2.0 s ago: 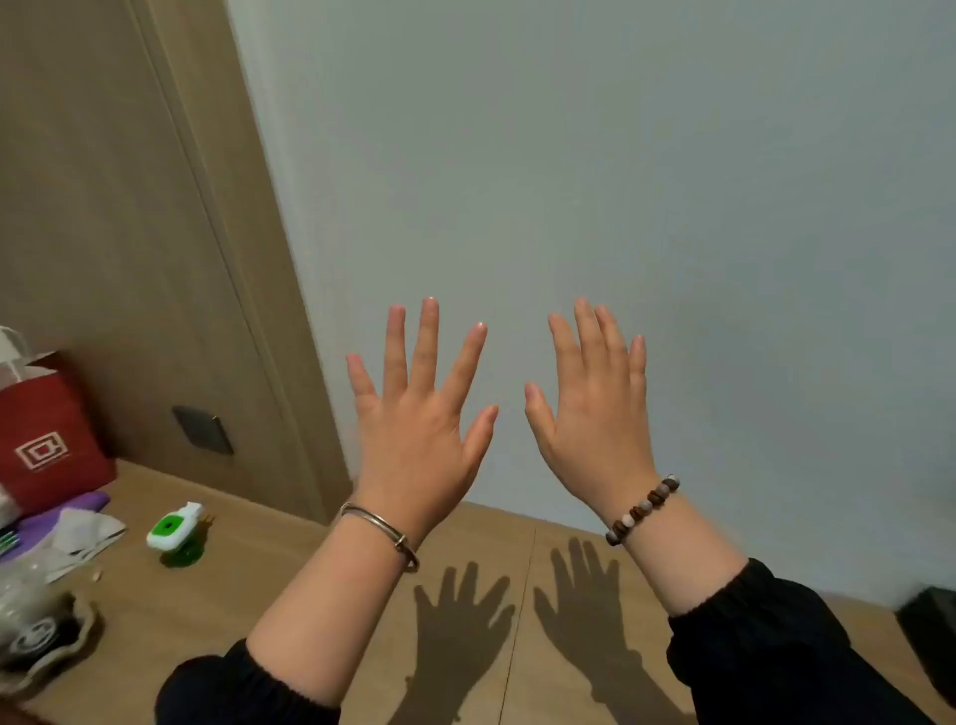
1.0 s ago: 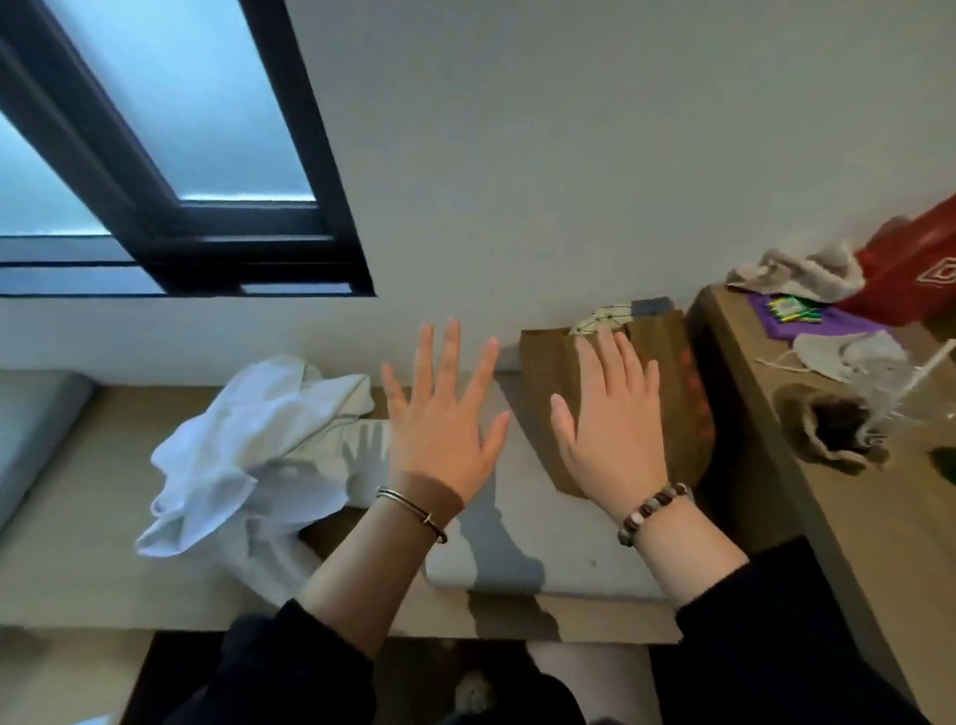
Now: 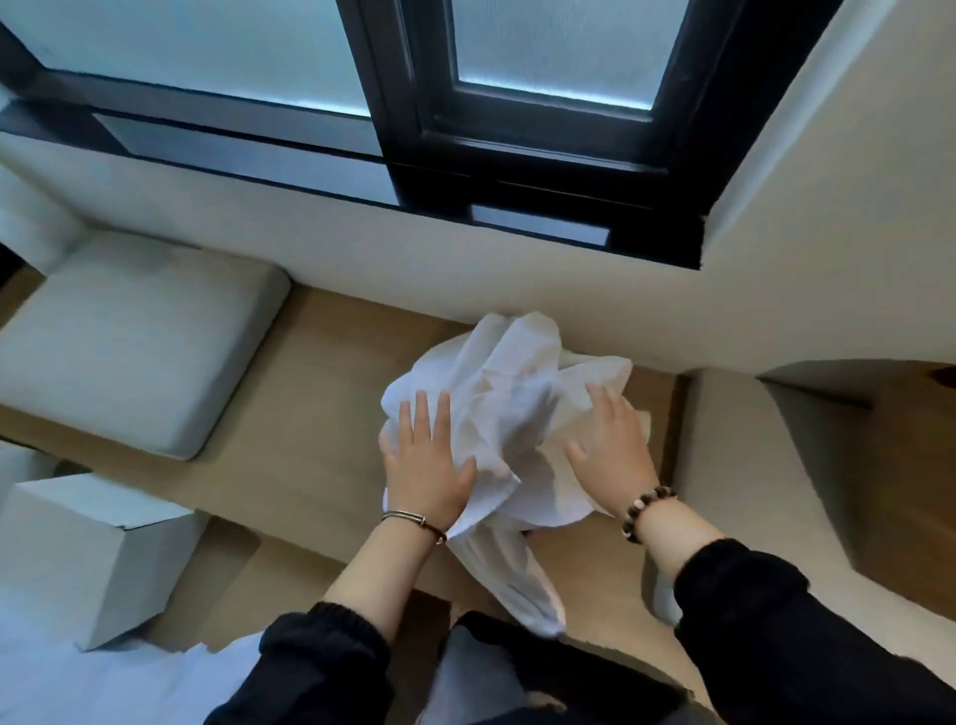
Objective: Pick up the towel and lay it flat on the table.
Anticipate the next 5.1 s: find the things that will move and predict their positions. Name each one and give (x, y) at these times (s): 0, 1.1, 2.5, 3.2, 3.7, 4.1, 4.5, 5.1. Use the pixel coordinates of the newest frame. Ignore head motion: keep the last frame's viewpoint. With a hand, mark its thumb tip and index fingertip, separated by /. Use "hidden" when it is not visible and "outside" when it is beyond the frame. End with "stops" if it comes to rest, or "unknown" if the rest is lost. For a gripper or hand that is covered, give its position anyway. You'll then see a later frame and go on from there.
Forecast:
white towel with label: (550, 419) (550, 419) (550, 419) (550, 419) (589, 442) (612, 406) (646, 333) (868, 257)
crumpled white towel: (463, 419) (473, 411) (520, 300) (468, 409) (471, 417) (474, 413) (485, 435) (485, 435)
left hand: (470, 449)/(438, 386) (418, 411)/(415, 404) (467, 288)/(475, 292) (522, 393)/(524, 361) (524, 401)/(528, 369) (527, 399)/(534, 366) (566, 320)/(545, 275) (827, 177)/(845, 190)
right hand: (569, 436)/(589, 381) (581, 431)/(570, 427) (642, 267)/(652, 256) (552, 416)/(614, 411) (612, 426)/(615, 432) (681, 369)/(671, 356) (748, 276)/(746, 264) outside

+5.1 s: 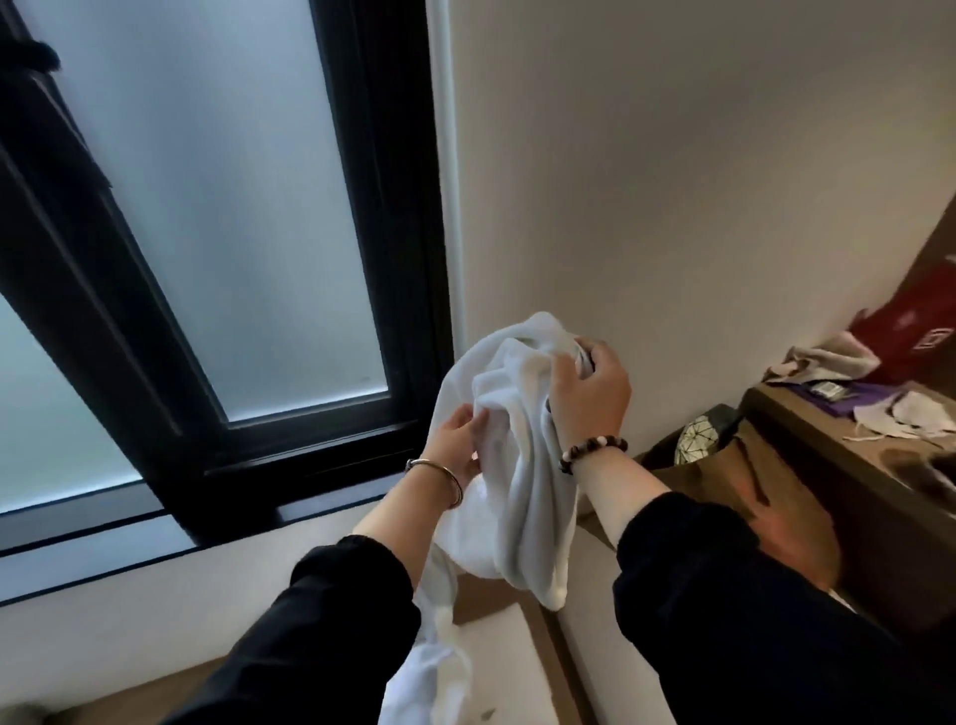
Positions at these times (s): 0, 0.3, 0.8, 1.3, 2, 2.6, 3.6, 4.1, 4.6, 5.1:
white towel with label: (511, 456) (722, 437) outside outside outside outside outside outside outside outside
left hand: (486, 412)/(497, 416) (659, 354)/(686, 333) outside outside outside outside outside outside outside outside
right hand: (567, 355)/(562, 343) (751, 310)/(741, 298) outside outside outside outside outside outside outside outside

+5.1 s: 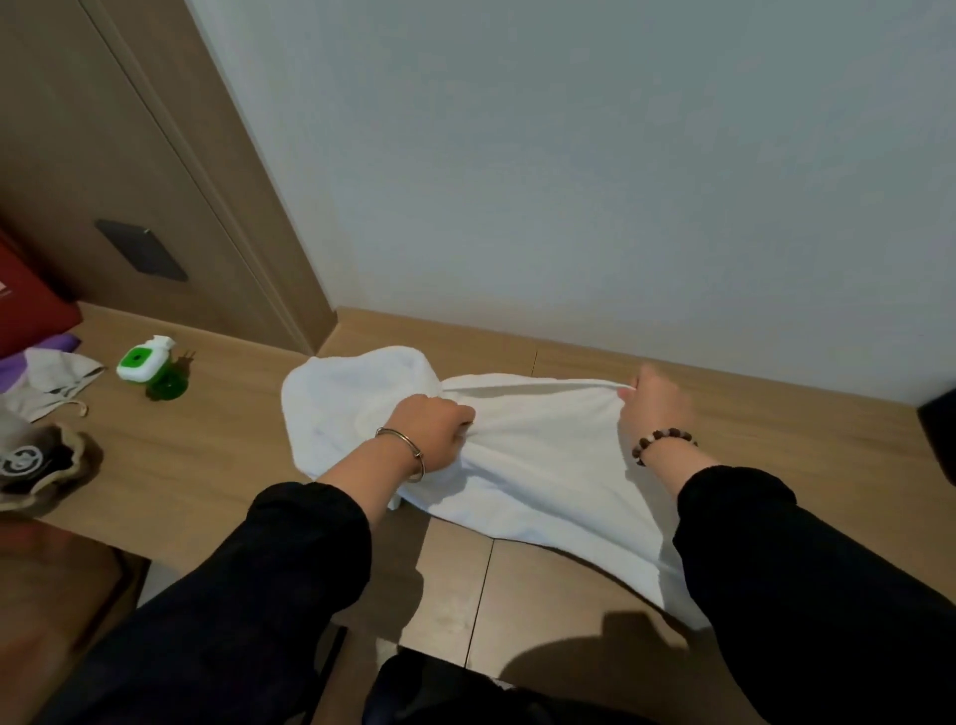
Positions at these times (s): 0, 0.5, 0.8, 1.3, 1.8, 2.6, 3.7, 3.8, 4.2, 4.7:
white towel with label: (500, 456) (492, 567) (492, 461) (473, 448) (468, 451) (464, 458) (467, 444) (468, 442) (461, 459) (454, 474)
left hand: (454, 428)/(452, 432) (494, 480)/(467, 489) (472, 366)/(466, 306) (485, 501)/(492, 479) (457, 403)/(472, 376) (474, 439)/(467, 432) (461, 400)/(440, 398) (474, 400)/(448, 395) (508, 417)/(498, 398) (518, 455)/(508, 407)
right hand: (638, 394)/(640, 391) (586, 530)/(598, 513) (614, 388)/(640, 358) (590, 532)/(553, 456) (603, 418)/(584, 397) (592, 471)/(600, 483) unknown

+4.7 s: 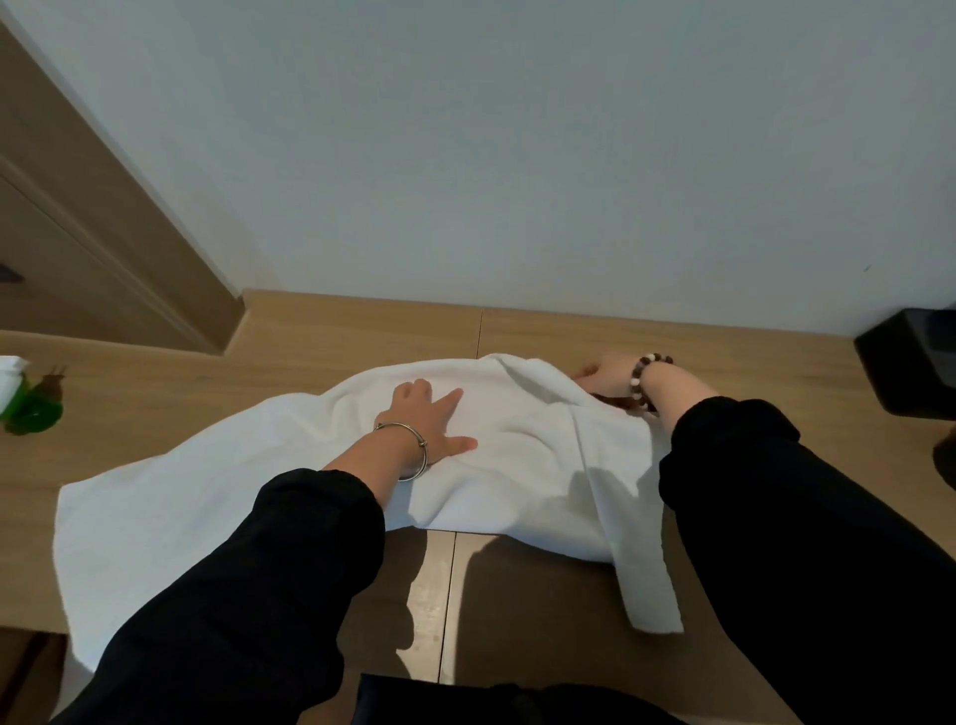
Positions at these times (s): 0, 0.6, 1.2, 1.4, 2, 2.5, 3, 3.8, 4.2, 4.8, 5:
white towel with label: (403, 471) (400, 469) (405, 465) (414, 457) (462, 443) (490, 458) (471, 471) (458, 409) (446, 421) (458, 387) (460, 399)
left hand: (472, 440)/(456, 387) (468, 444)/(458, 395) (469, 434)/(461, 395) (476, 435)/(466, 414) (459, 443)/(444, 411) (355, 421)/(360, 398) (234, 441)/(206, 422) (248, 388)/(243, 390) (278, 462)/(280, 466) (167, 417)/(188, 412) (262, 514)/(253, 483)
right hand: (572, 383)/(571, 392) (600, 386)/(611, 395) (540, 427)/(539, 415) (573, 431)/(553, 401) (558, 421)/(546, 400) (495, 388)/(492, 372) (422, 414)/(424, 406) (373, 343)/(377, 320) (355, 476)/(372, 433) (443, 373)/(441, 359) (430, 410)/(440, 413)

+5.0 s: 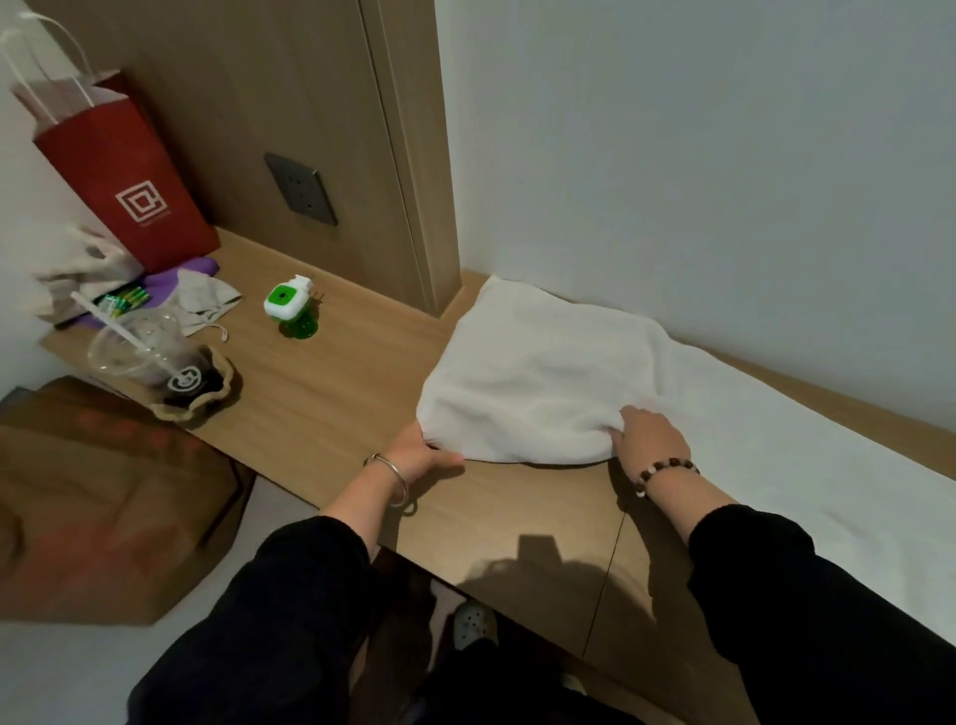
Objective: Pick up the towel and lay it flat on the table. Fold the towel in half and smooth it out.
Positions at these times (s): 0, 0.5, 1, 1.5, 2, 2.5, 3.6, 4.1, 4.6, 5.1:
white towel with label: (657, 419) (664, 420) (662, 419) (664, 438) (632, 484) (638, 498) (635, 493) (633, 494) (646, 500) (663, 505)
left hand: (463, 460)/(461, 432) (417, 388)/(440, 400) (461, 475)/(453, 460) (360, 431)/(397, 426) (346, 539)/(342, 537) (510, 510)/(506, 484) (579, 455)/(572, 410) (580, 456)/(572, 410) (576, 452)/(573, 409) (673, 540)/(677, 489)
right hand: (617, 419)/(620, 425) (633, 403)/(627, 382) (625, 438)/(626, 413) (587, 444)/(584, 460) (569, 507)/(583, 454) (624, 478)/(631, 443) (694, 413)/(717, 382) (707, 454)/(719, 420) (795, 479)/(821, 450) (727, 558)/(745, 512)

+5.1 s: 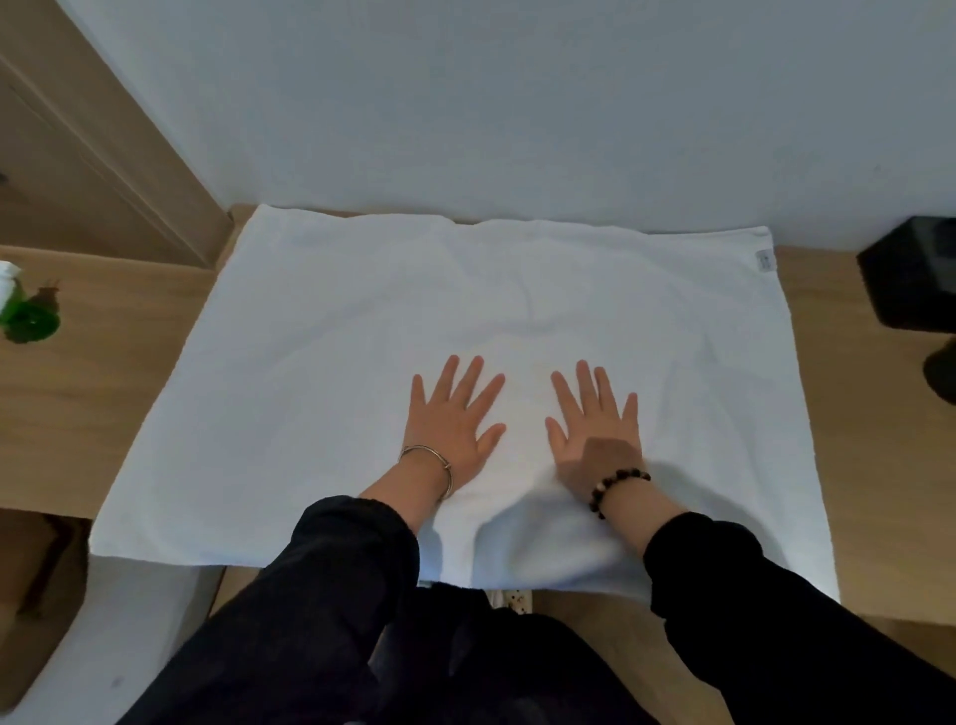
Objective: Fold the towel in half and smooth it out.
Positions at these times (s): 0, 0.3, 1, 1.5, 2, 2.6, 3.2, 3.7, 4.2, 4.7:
white towel with label: (485, 389) (482, 397) (482, 400) (474, 406) (483, 402) (519, 390) (522, 391) (521, 385) (523, 381) (514, 382)
left hand: (497, 418)/(495, 369) (492, 417)/(491, 367) (564, 513)/(591, 453) (573, 497)/(581, 446) (596, 414)/(608, 368) (660, 344)/(660, 302) (663, 350)/(664, 307) (557, 290)/(553, 256) (491, 280)/(490, 244) (404, 282)/(397, 252)
right hand: (553, 417)/(562, 370) (643, 429)/(667, 388) (731, 494)/(765, 459) (743, 500)/(789, 475) (666, 403)/(692, 370) (708, 315)/(731, 283) (731, 285)/(756, 259) (656, 305)/(668, 268) (536, 282)/(544, 248) (523, 279)/(537, 245)

